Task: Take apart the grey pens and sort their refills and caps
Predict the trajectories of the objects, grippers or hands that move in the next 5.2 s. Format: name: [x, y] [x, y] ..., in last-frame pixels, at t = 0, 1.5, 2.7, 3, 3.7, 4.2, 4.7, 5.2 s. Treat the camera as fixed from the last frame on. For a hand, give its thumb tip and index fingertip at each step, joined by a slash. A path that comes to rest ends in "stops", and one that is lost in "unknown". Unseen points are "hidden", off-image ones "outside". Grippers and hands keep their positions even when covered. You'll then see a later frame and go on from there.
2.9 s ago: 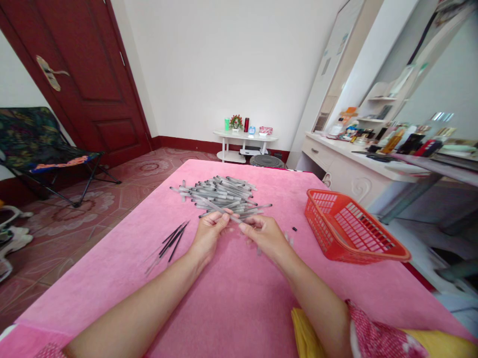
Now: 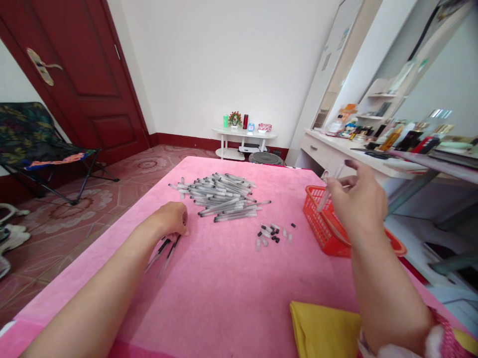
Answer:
grey pen: hidden [238, 198] [223, 208] [228, 212] [233, 215] stops
clear pen cap: hidden [221, 184] [263, 219] [265, 221] hidden hidden hidden hidden
left hand: [189, 235]/[189, 226] [224, 199]/[222, 187] [217, 202]/[217, 203] [233, 212]/[234, 212] [237, 218]/[239, 206] [233, 212]/[236, 212] stops
right hand: [328, 180]/[345, 164] [251, 215]/[250, 223] [261, 220]/[265, 223] [263, 221]/[265, 223] [248, 211]/[248, 213] [246, 213]/[247, 223] [243, 221]/[246, 219] [244, 219]/[245, 226]

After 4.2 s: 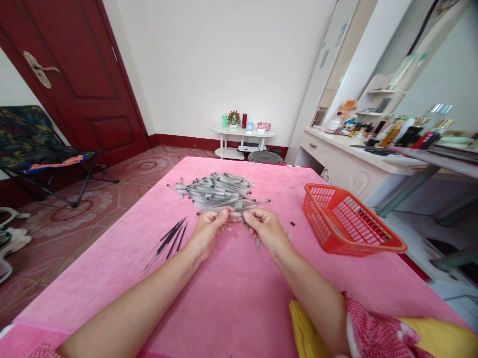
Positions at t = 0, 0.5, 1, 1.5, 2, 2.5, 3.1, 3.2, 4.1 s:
grey pen: [230, 213] [229, 214] [229, 214] [229, 214] [229, 215] [225, 213] [230, 214] [236, 218] [290, 189]
black pen refill: hidden hidden hidden hidden hidden hidden hidden [241, 249] [191, 238]
left hand: [231, 212]/[234, 211] [230, 213]/[233, 213] [231, 213]/[234, 214] [230, 213]/[233, 214] [230, 212]/[233, 215] [225, 209]/[227, 212] [241, 222]/[239, 230] [246, 227]/[242, 236] [201, 234]/[203, 227]
right hand: [244, 212]/[246, 222] [242, 221]/[245, 219] [243, 218]/[244, 226] [241, 222]/[244, 221] [243, 217]/[243, 227] [249, 218]/[252, 224] [245, 214]/[241, 214] [242, 217]/[240, 216] [295, 183]/[294, 186]

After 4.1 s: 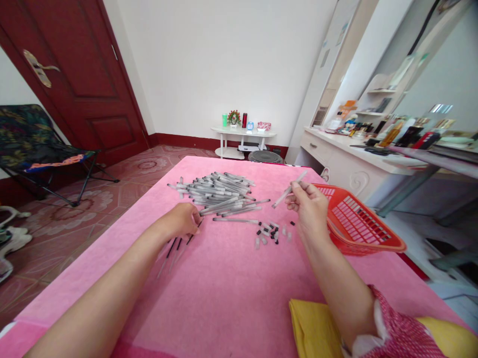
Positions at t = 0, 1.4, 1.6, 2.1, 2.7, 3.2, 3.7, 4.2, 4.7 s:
grey pen: hidden [237, 212] [238, 214] [229, 208] [224, 212] [241, 234] [235, 212] [231, 212] [231, 212]
clear pen cap: hidden hidden hidden [238, 233] [264, 219] hidden hidden hidden hidden
left hand: [201, 234]/[203, 227] [213, 210]/[221, 209] [221, 209]/[229, 208] [233, 212]/[236, 207] [221, 202]/[221, 204] [245, 233]/[242, 242] [234, 214]/[238, 208] [228, 210]/[229, 209] [228, 210]/[229, 209]
right hand: [295, 182]/[294, 186] [261, 212]/[259, 198] [253, 224]/[251, 224] [237, 224]/[241, 240] [264, 222]/[266, 223] [259, 210]/[253, 206] [249, 209]/[250, 212] [243, 218]/[245, 221] [244, 214]/[245, 219]

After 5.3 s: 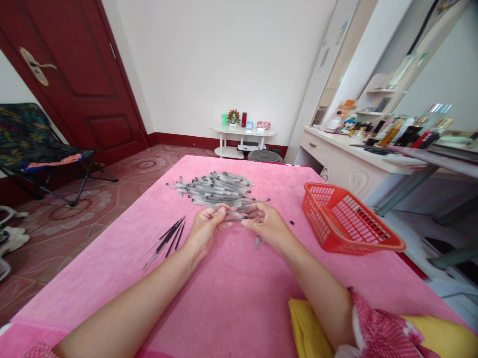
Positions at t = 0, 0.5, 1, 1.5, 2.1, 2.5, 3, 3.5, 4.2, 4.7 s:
grey pen: [231, 212] [230, 214] [229, 211] [222, 207] [179, 186] [221, 202] [305, 185] [327, 186] hidden hidden
black pen refill: hidden hidden hidden [242, 212] [224, 237] [201, 250] [206, 258] [199, 264] hidden hidden
small black pen end cap: hidden hidden [249, 216] [262, 217] hidden hidden hidden hidden hidden hidden
left hand: [228, 210]/[229, 209] [227, 210]/[229, 209] [225, 208]/[226, 208] [219, 203]/[220, 204] [187, 184]/[192, 186] [225, 198]/[228, 206] [246, 233]/[239, 244] [215, 250]/[211, 254] [205, 238]/[201, 243] [233, 238]/[226, 243]
right hand: [242, 221]/[245, 217] [244, 217]/[246, 224] [246, 220]/[250, 218] [258, 211]/[251, 212] [235, 254]/[239, 261] [240, 211]/[236, 215] [311, 173]/[307, 177] [312, 188]/[316, 189] [257, 212]/[258, 216] [257, 213]/[257, 215]

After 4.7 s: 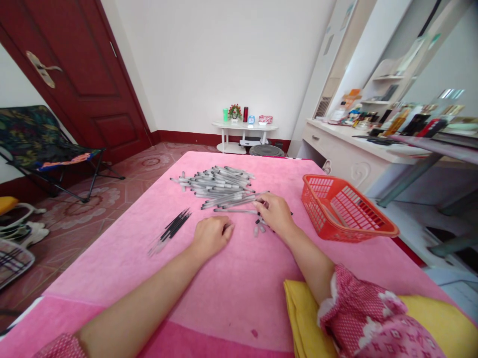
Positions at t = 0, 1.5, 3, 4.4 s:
grey pen: [236, 211] [236, 205] [220, 204] [232, 200]
left hand: [232, 226]/[226, 232] [235, 202]/[237, 201] [220, 197]/[220, 198] [229, 196]/[229, 192]
right hand: [256, 203]/[256, 206] [237, 214]/[239, 219] [254, 206]/[254, 208] [242, 202]/[244, 211]

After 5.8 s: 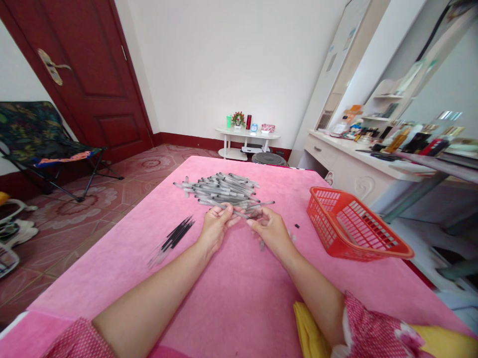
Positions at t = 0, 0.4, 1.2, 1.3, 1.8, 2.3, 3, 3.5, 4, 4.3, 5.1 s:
grey pen: [235, 212] [236, 212] [229, 210] [231, 211] [250, 229] [289, 199] [340, 183] hidden hidden hidden hidden
grey pen: hidden hidden hidden hidden hidden hidden hidden hidden hidden [245, 200] [231, 203]
black pen refill: hidden hidden hidden hidden [245, 258] [213, 237] [198, 235] hidden hidden hidden hidden
left hand: [233, 207]/[232, 208] [233, 208]/[232, 208] [226, 204]/[227, 207] [229, 205]/[229, 208] [255, 227]/[257, 236] [239, 232]/[235, 237] [198, 214]/[198, 207] [233, 223]/[235, 222] [236, 226]/[239, 226] [235, 225]/[238, 225] [237, 215]/[238, 202]
right hand: [247, 221]/[250, 217] [247, 220]/[249, 223] [268, 220]/[269, 221] [269, 225]/[270, 223] [249, 215]/[249, 224] [293, 191]/[290, 194] [340, 174]/[340, 169] [324, 191]/[328, 192] [266, 176]/[265, 177] [259, 202]/[253, 200] [241, 215]/[238, 214]

